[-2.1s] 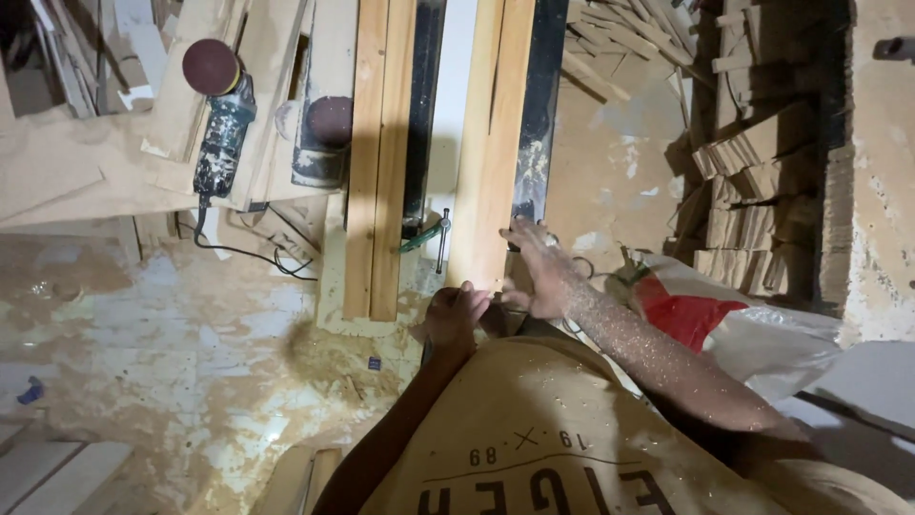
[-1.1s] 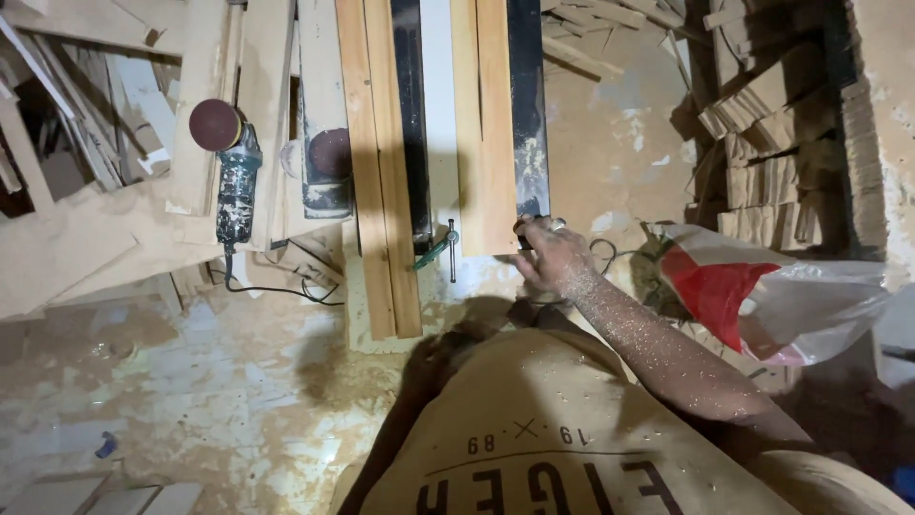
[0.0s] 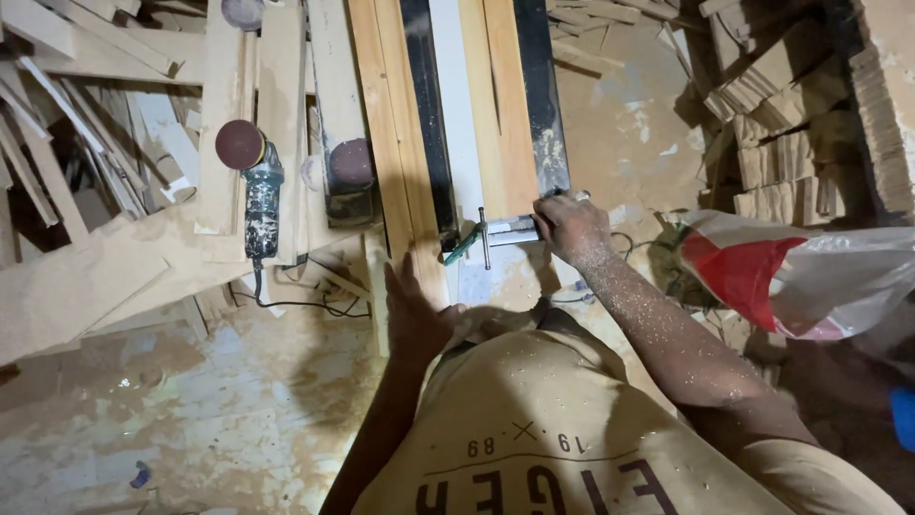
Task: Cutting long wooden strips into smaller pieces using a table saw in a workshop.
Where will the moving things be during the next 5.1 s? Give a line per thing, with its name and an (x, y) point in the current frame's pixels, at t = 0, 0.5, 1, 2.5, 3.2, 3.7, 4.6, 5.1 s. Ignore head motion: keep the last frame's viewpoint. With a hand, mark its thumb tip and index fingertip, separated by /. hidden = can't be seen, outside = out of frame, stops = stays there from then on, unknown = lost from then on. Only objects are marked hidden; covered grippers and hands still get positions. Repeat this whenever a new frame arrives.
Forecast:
orange-toned wooden strip: (512, 107) (510, 97) (510, 89) (506, 56) (507, 45) (530, 22) (694, 84) (684, 183)
pale narrow wooden strip: (485, 107) (482, 96) (482, 87) (477, 52) (479, 32) outside (442, 141) (398, 184)
left hand: (466, 308)/(406, 253) (436, 213)/(431, 190) (481, 187)/(479, 156) (471, 112)/(475, 120) (478, 93)/(481, 74) (457, 14)/outside (476, 346)/(447, 331) (418, 360)/(413, 331)
right hand: (536, 216)/(538, 211) (528, 195)/(531, 189) (529, 178)/(530, 172) (524, 134)/(524, 126) (523, 124)/(528, 124) (558, 114)/(578, 100) (742, 212)/(740, 189) (722, 327)/(720, 293)

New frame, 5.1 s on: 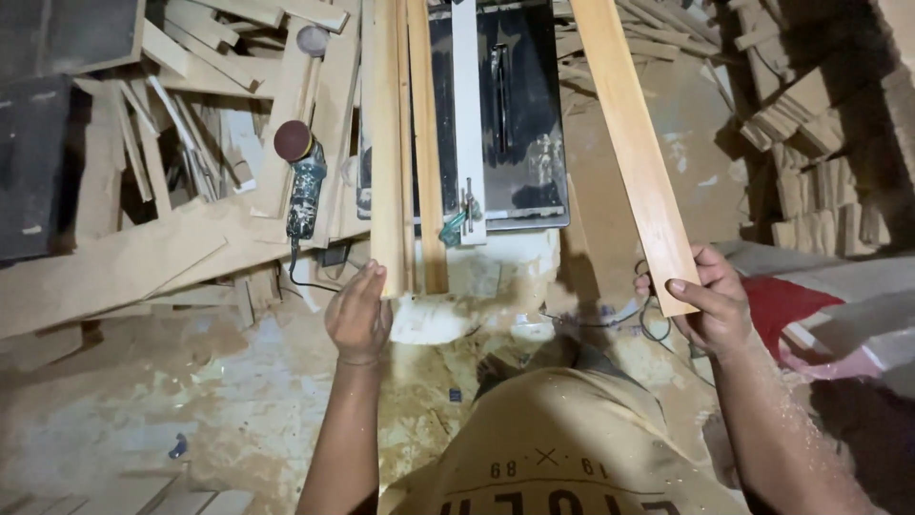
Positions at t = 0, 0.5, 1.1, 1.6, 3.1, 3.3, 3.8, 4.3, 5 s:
orange-toned wooden strip: (633, 150) (603, 205) (555, 198) (440, 213) (508, 325) (504, 316) (503, 299) (501, 278) (499, 253)
pale narrow wooden strip: (386, 146) (394, 166) (376, 171) (397, 178) stops
left hand: (385, 292)/(386, 270) (416, 307)/(405, 289) (430, 304)/(390, 253) (440, 318)/(410, 257) outside/(518, 513) (532, 498)/(537, 511) (515, 487)/(526, 491) (511, 469)/(522, 470) (505, 425)/(514, 438)
right hand: (670, 287)/(673, 258) (630, 359)/(641, 331) (572, 355)/(576, 316) (527, 353)/(502, 322) (510, 266)/(513, 234) (507, 269)/(503, 241) (504, 264)/(510, 223) (503, 261)/(507, 210) (503, 233)/(511, 190)

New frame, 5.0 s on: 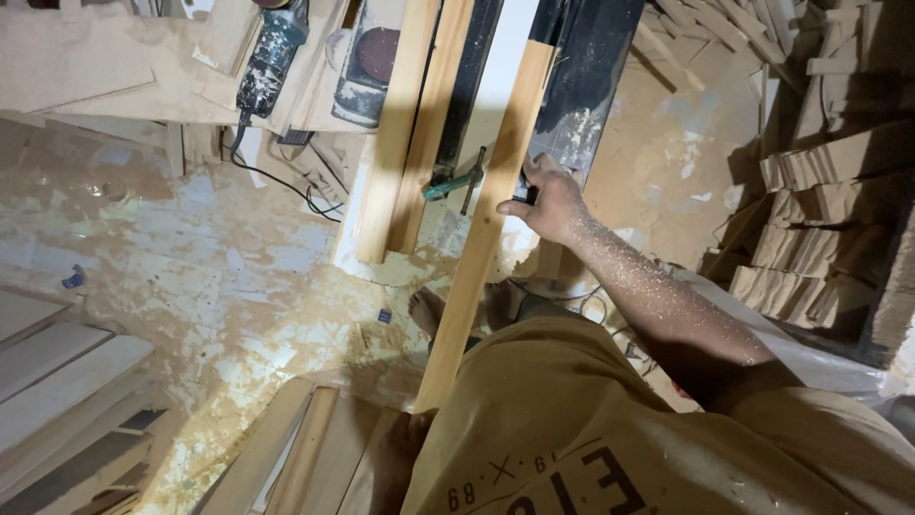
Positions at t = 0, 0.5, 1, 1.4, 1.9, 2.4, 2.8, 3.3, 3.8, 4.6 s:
orange-toned wooden strip: (485, 229) (491, 210) (498, 190) (502, 178) (503, 171) (507, 159) (509, 154) (509, 147) (513, 139) (516, 126)
left hand: (429, 411)/(433, 417) (450, 422)/(444, 400) (436, 375)/(431, 398) (440, 367)/(434, 390) (469, 363)/(444, 352) (475, 356)/(454, 329) (464, 314)/(451, 331) (472, 288)/(454, 299) (460, 301)/(467, 285) (466, 275)/(475, 255)
right hand: (497, 209)/(523, 159) (505, 194)/(524, 163) (510, 212)/(523, 174) (508, 214)/(528, 192) (510, 213)/(530, 196) (513, 214)/(520, 166) (515, 214)/(522, 167) (514, 212)/(521, 167) (514, 213)/(521, 172) (514, 212)/(526, 182)

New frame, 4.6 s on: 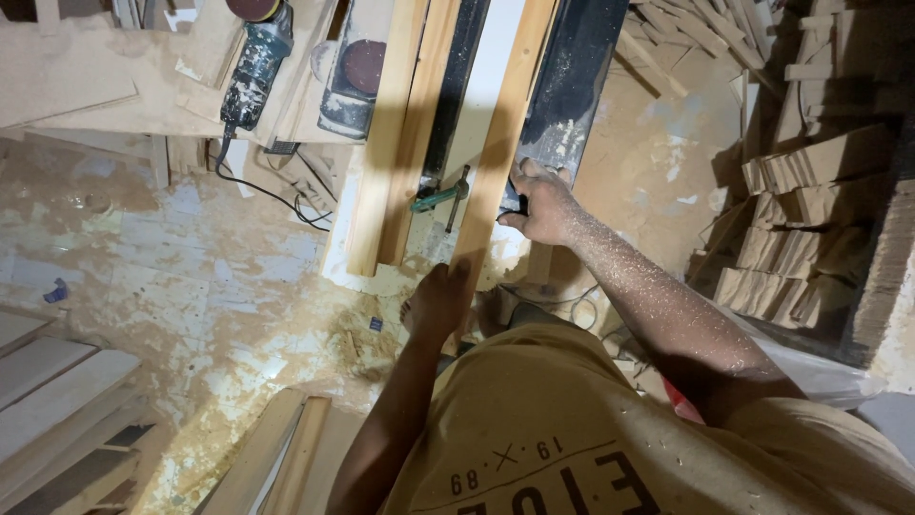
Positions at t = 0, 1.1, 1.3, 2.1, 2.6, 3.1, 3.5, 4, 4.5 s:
orange-toned wooden strip: (502, 137) (505, 126) (509, 122) (556, 271) (526, 322) (503, 269) (448, 298) (453, 305) (456, 300)
left hand: (455, 285)/(464, 265) (475, 222)/(471, 225) (474, 237)/(476, 226) (391, 397)/(411, 376) (375, 409)/(366, 355) (346, 400)/(329, 414) (351, 470)/(357, 460) (406, 480)/(407, 490) (420, 490)/(407, 485)
right hand: (502, 222)/(513, 192) (504, 222)/(508, 177) (502, 219)/(508, 175) (509, 305)/(520, 300) (484, 356)/(514, 348) (466, 310)/(489, 289) (456, 312)/(465, 305) (483, 288)/(486, 234) (490, 287)/(472, 274)

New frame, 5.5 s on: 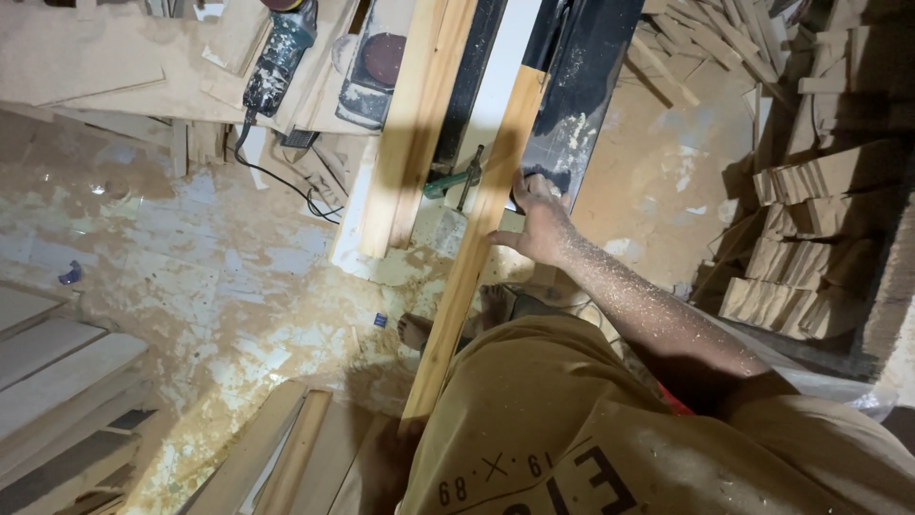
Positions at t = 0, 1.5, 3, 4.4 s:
orange-toned wooden strip: (475, 246) (492, 195) (504, 159) (513, 137)
left hand: (421, 413)/(431, 429) (438, 387)/(432, 382) (446, 353)/(447, 336) (457, 314)/(461, 295)
right hand: (483, 242)/(513, 176) (510, 186)/(518, 198) (517, 205)/(517, 168) (517, 205)/(518, 167)

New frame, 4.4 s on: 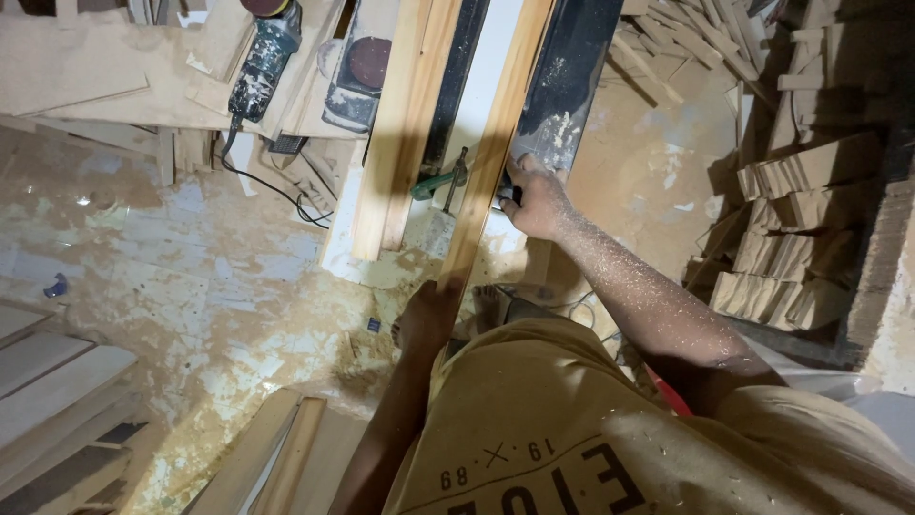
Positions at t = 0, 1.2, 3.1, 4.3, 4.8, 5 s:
orange-toned wooden strip: (499, 136) (502, 118) (499, 78) (407, 70) (392, 59) (403, 66)
left hand: (448, 314)/(452, 294) (468, 264)/(460, 265) (437, 348)/(412, 350) (272, 251)/(271, 253) (231, 269)/(239, 271) (234, 269)/(244, 269)
right hand: (504, 203)/(504, 166) (495, 223)/(495, 227) outside (380, 91)/(423, 78) (366, 103)/(395, 97) (374, 108)/(411, 103)

